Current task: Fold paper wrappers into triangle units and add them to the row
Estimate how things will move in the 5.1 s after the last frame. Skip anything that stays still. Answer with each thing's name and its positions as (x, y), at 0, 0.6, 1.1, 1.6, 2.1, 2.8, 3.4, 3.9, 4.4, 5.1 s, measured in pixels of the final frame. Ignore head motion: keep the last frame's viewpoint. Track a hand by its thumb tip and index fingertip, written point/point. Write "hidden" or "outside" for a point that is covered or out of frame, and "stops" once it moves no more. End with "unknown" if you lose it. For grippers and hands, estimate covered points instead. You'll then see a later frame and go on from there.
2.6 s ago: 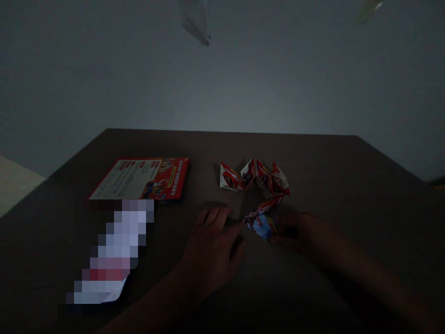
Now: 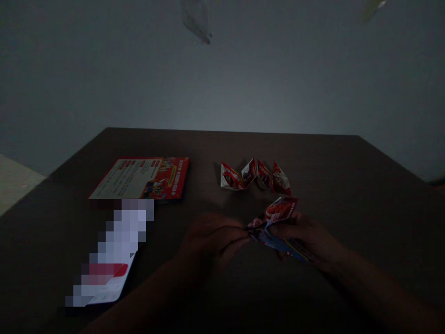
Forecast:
red and blue folded paper flyer: (270, 230) (262, 219) (261, 232) (259, 235) (261, 230) (262, 240) (261, 238) (261, 240) (261, 234) (263, 229)
left hand: (246, 241)/(251, 237) (235, 235)/(239, 238) (245, 236)/(251, 232) (251, 242)/(263, 242) (242, 236)/(253, 235) (242, 231)/(243, 240) (250, 234)/(255, 234) (254, 236)/(261, 234) (258, 242)/(266, 239) (258, 244)/(259, 234)
right hand: (270, 231)/(263, 219) (293, 209)/(279, 188) (269, 237)/(272, 234) (269, 247)/(261, 242) (281, 232)/(275, 232) (271, 229)/(269, 233) (270, 228)/(264, 230) (268, 228)/(262, 232) (271, 226)/(266, 229) (272, 222)/(268, 228)

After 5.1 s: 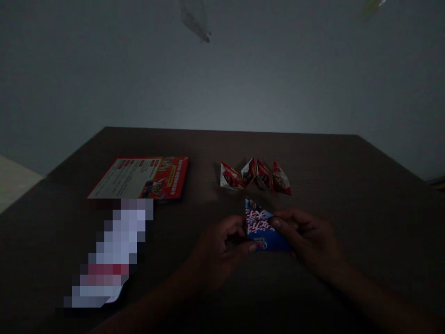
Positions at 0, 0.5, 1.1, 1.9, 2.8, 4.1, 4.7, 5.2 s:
red and blue folded paper flyer: (263, 229) (260, 225) (264, 227) (270, 234) (253, 232) stops
left hand: (258, 244)/(259, 234) (255, 251)/(244, 209) (259, 256)/(256, 211) (262, 269)/(258, 213) (237, 233)/(244, 221) (253, 256)/(257, 230) (253, 256)/(257, 236) (247, 241)/(253, 235)
right hand: (272, 222)/(268, 228) (272, 221)/(270, 228) (277, 217)/(278, 238) (270, 229)/(273, 236) (268, 232)/(273, 242) (269, 251)/(254, 235) (267, 244)/(254, 237) (266, 245)/(255, 237)

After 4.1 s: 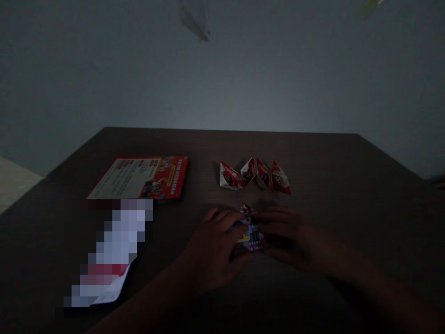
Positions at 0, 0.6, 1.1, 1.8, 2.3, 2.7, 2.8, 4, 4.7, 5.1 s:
left hand: (252, 256)/(256, 230) (252, 256)/(256, 236) (246, 241)/(252, 235) (248, 237)/(248, 234) (249, 234)/(248, 231) (247, 234)/(245, 231) (247, 234)/(244, 231) (239, 232)/(228, 232) (229, 233)/(217, 237) (222, 234)/(214, 237)
right hand: (268, 250)/(253, 235) (267, 244)/(253, 236) (265, 245)/(254, 237) (257, 236)/(253, 237) (256, 235)/(251, 232) (257, 233)/(252, 229) (257, 233)/(252, 227) (261, 230)/(260, 222) (270, 230)/(270, 221) (275, 230)/(274, 220)

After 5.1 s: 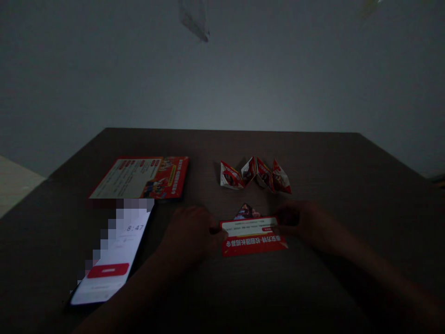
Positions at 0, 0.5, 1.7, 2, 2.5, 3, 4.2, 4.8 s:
left hand: (224, 232)/(216, 235) (221, 234)/(215, 237) (250, 255)/(249, 229) (246, 249)/(249, 227) (239, 237)/(246, 231) (236, 238)/(241, 236) (237, 241)/(246, 241) (234, 235)/(240, 234)
right hand: (276, 229)/(275, 219) (283, 227)/(277, 217) (277, 217)/(279, 221) (279, 217)/(281, 221) (278, 216)/(282, 221) (280, 216)/(276, 210) (274, 226)/(269, 216) (275, 216)/(273, 210)

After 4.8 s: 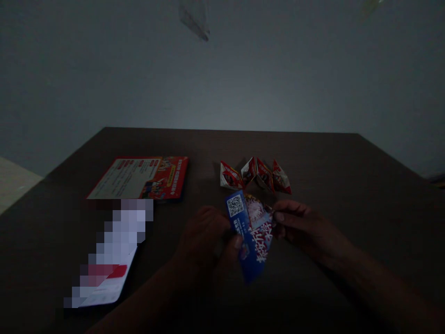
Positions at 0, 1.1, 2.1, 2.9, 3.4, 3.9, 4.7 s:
red and blue folded paper flyer: (251, 234) (260, 248) (247, 228) (246, 228) (244, 228) stops
left hand: (234, 237)/(240, 235) (241, 251)/(249, 246) (241, 246)/(245, 242) (243, 239)/(241, 237) (243, 238)/(233, 239) (236, 238)/(225, 238) (222, 238)/(212, 241)
right hand: (276, 217)/(274, 211) (266, 226)/(260, 212) (262, 248)/(253, 247) (253, 240)/(260, 242) (253, 237)/(253, 230) (258, 237)/(256, 228) (269, 238)/(265, 226)

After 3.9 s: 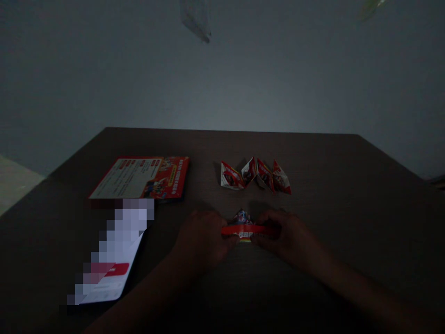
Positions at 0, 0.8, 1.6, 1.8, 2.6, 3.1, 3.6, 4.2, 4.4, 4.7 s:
left hand: (236, 237)/(225, 238) (222, 238)/(212, 241) (212, 238)/(205, 241) (209, 237)/(205, 239) (237, 239)/(237, 224) (236, 238)/(238, 221) (232, 234)/(236, 221) (232, 234)/(235, 222) (233, 234)/(235, 225) (231, 233)/(233, 217)
right hand: (258, 237)/(256, 228) (268, 238)/(265, 226) (278, 238)/(273, 229) (278, 238)/(273, 229) (265, 240)/(261, 225) (263, 236)/(258, 221) (262, 234)/(257, 219) (263, 232)/(259, 221) (263, 228)/(263, 227) (265, 229)/(264, 231)

